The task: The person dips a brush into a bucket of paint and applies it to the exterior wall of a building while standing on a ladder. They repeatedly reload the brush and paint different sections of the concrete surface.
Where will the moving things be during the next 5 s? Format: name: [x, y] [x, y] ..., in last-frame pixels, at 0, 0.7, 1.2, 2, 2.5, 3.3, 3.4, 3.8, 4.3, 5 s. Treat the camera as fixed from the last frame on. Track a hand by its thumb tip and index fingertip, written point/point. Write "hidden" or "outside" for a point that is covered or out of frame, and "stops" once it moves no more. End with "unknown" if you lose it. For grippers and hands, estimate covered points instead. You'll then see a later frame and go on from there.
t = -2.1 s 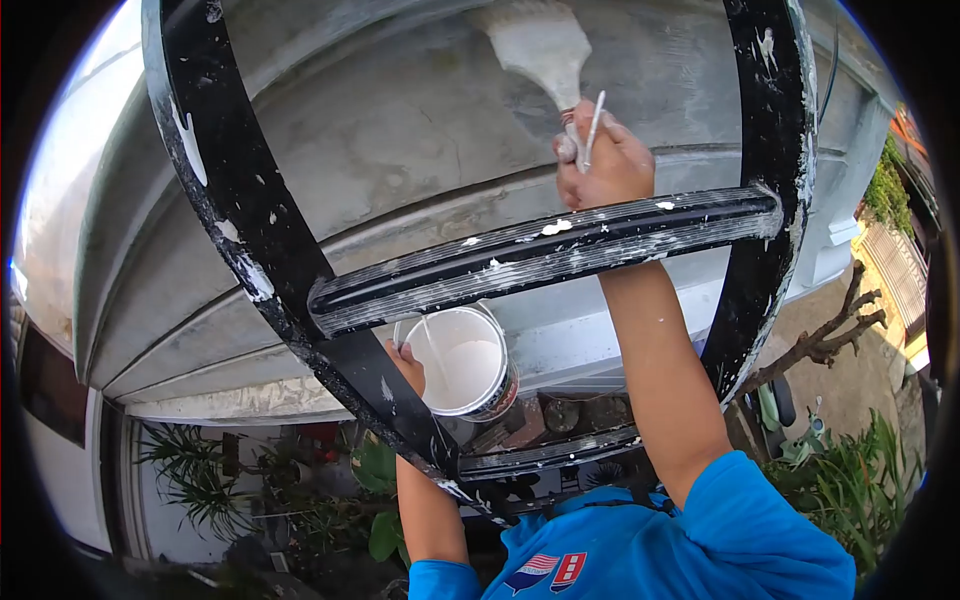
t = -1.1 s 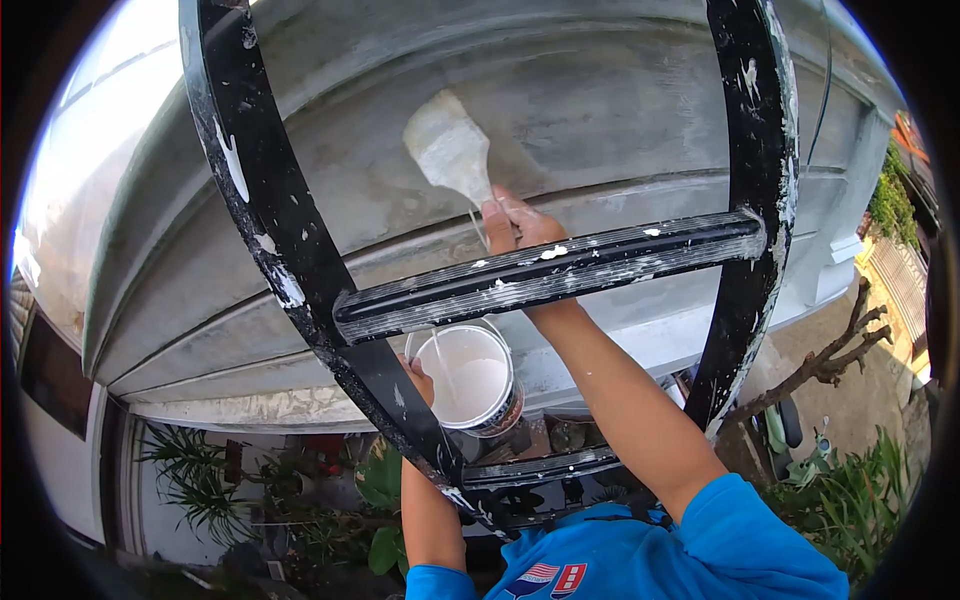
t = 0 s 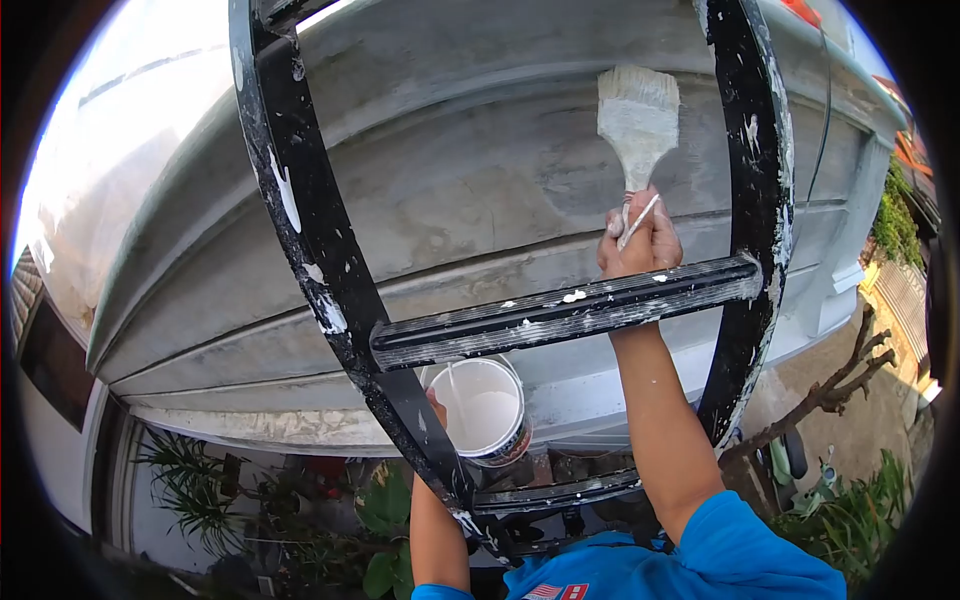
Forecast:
wide paint brush: [638, 141] [488, 111] [495, 134] [682, 99] [401, 201] [388, 179] [456, 163] [502, 156] [552, 154] [516, 152]
right hand: [642, 192]/[630, 174] [518, 166]/[506, 144] [537, 187]/[534, 163] [686, 151]/[664, 152] [454, 256]/[452, 215] [421, 227]/[420, 198] [479, 221]/[478, 198] [499, 225]/[514, 185] [548, 214]/[545, 184] [535, 207]/[515, 191]

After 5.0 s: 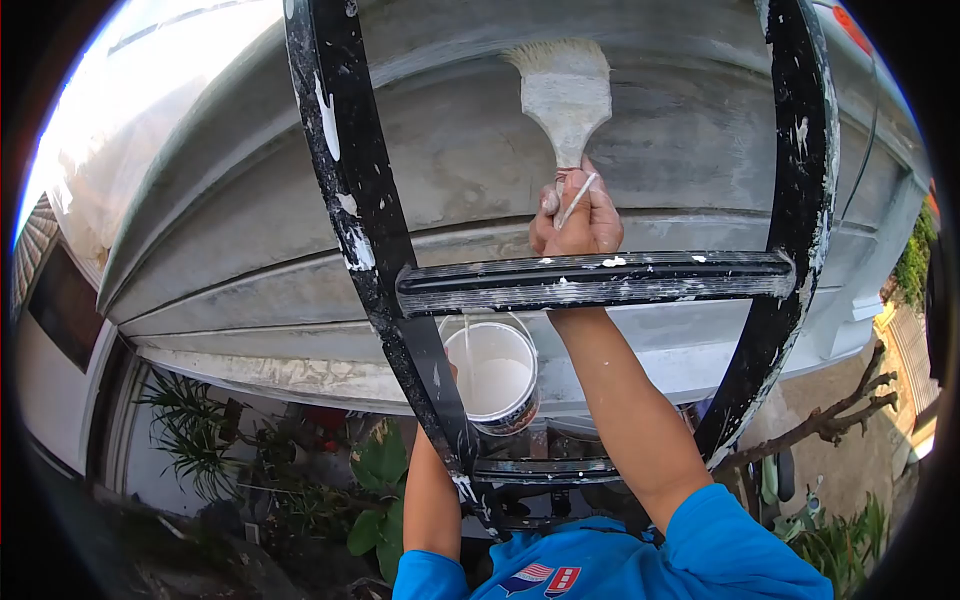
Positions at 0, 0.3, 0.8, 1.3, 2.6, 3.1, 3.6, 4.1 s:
wide paint brush: [567, 114] [427, 155] [767, 156] [574, 124] [619, 124] [498, 220] [670, 188] [752, 188]
white paint bucket: [492, 375] [489, 378] [490, 376] [491, 379] [492, 378] [477, 396] [492, 378] [491, 376]
right hand: [581, 170]/[562, 153] [460, 199]/[453, 178] [741, 184]/[729, 176] [593, 181]/[591, 158] [641, 174]/[629, 155] [531, 271]/[540, 232] [623, 264]/[666, 223] [729, 225]/[736, 213]

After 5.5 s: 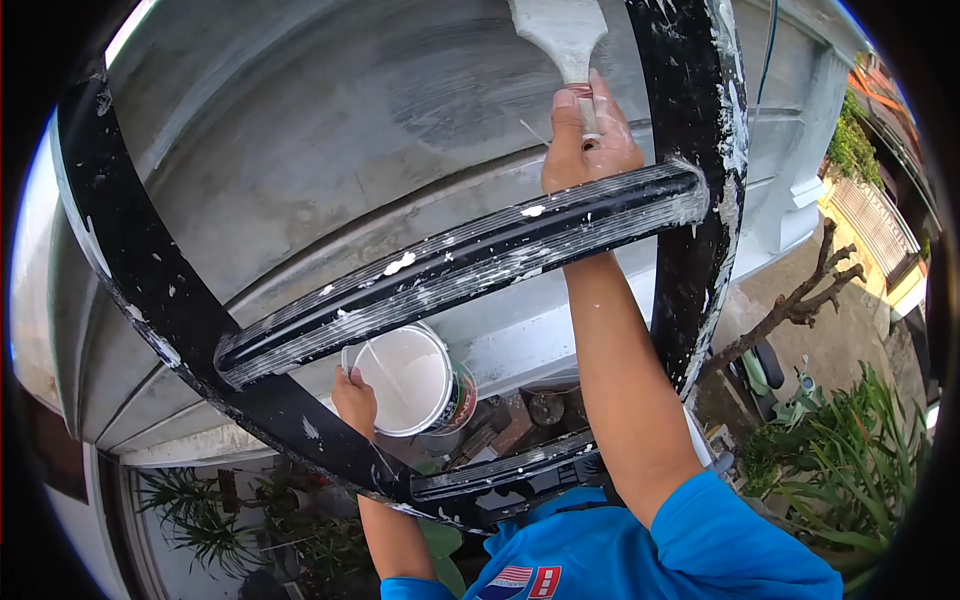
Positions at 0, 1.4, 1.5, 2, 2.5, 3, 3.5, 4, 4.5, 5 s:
wide paint brush: [567, 33] [568, 16] [595, 6] outside outside outside outside outside outside outside
right hand: [561, 91]/[586, 73] [592, 82]/[570, 60] [608, 62]/[599, 43] [571, 41]/[611, 18] [582, 12]/outside [492, 27]/outside outside [574, 20]/outside [563, 45]/[590, 14] [554, 33]/[579, 2]

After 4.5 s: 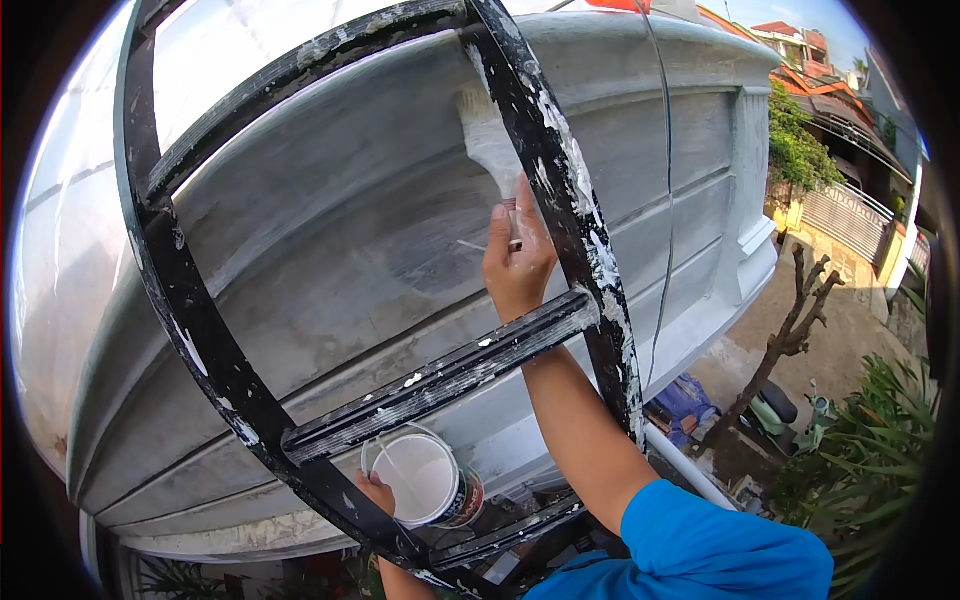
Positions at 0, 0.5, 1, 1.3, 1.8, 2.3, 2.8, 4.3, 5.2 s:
wide paint brush: [494, 151] [479, 148] [351, 228] [585, 144] [405, 247] [346, 234] [418, 192] [284, 266] [414, 260]
right hand: [500, 212]/[516, 182] [490, 210]/[505, 179] [411, 278]/[395, 235] [550, 202]/[570, 182] [424, 318]/[436, 268] [394, 294]/[380, 252] [425, 255]/[431, 214] [326, 317]/[321, 277] [436, 315]/[443, 281]

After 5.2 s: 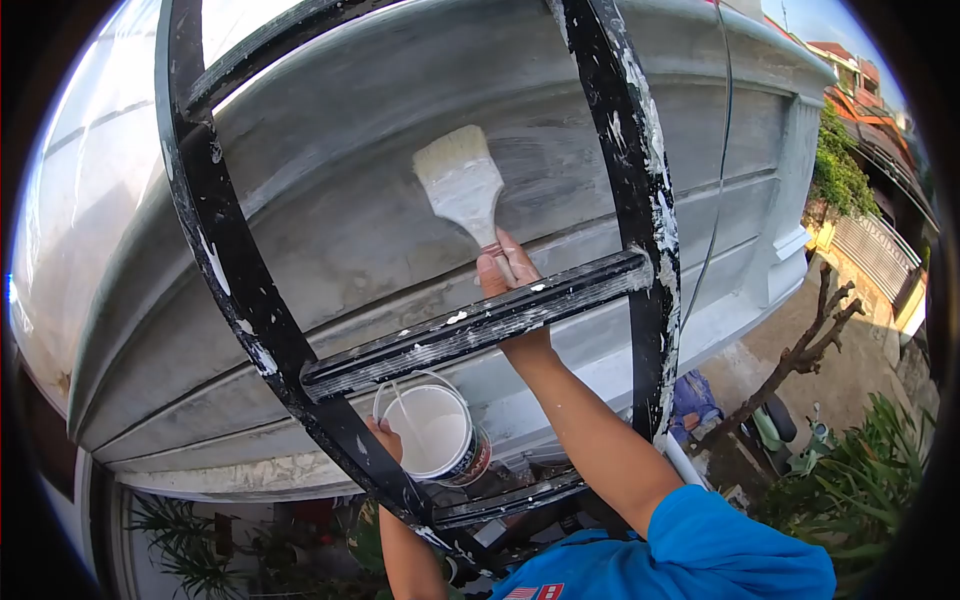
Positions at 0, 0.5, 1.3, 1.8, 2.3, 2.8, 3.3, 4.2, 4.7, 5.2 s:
wide paint brush: [468, 198] [418, 387] [434, 434] [419, 424] [431, 397] [435, 420] [429, 395] [735, 137] [667, 73] [641, 86]
right hand: [485, 257]/[494, 225] [457, 394]/[453, 381] [440, 418]/[436, 414] [438, 414]/[435, 408] [454, 406]/[456, 402] [453, 416]/[473, 427] [448, 402]/[463, 412] [778, 195]/[751, 207] [706, 108]/[688, 121] [669, 129]/[645, 139]

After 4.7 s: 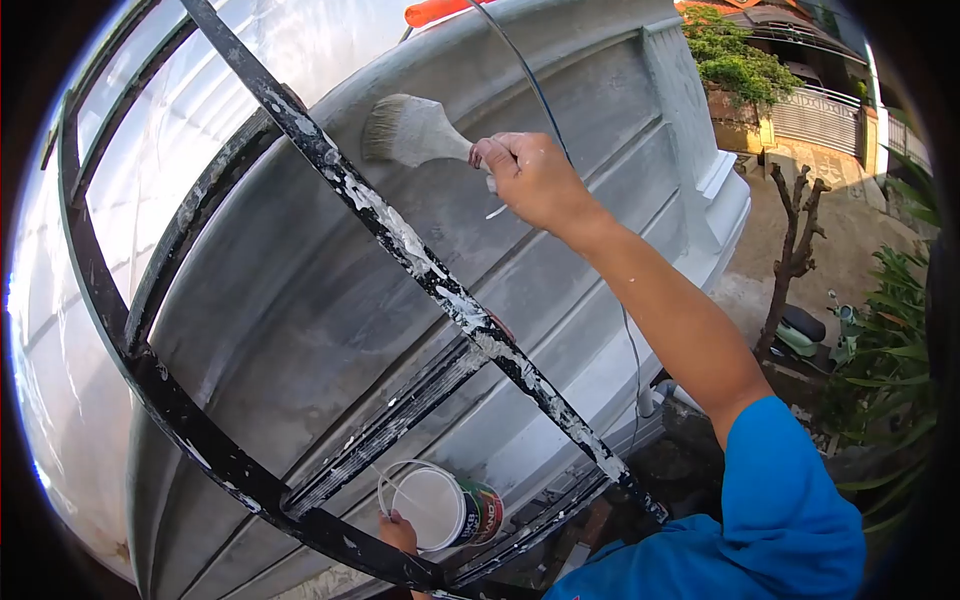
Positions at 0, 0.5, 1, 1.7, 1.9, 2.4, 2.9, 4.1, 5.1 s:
wide paint brush: [430, 136] [413, 168] [500, 124] [531, 114] [498, 129] [492, 118] [293, 350] [270, 325] [298, 263]
right hand: [482, 145]/[481, 164] [455, 193]/[446, 211] [550, 138]/[546, 152] [572, 128]/[575, 139] [538, 150]/[549, 163] [577, 198]/[550, 163] [367, 420]/[341, 373] [316, 361]/[309, 341] [331, 316]/[331, 280]

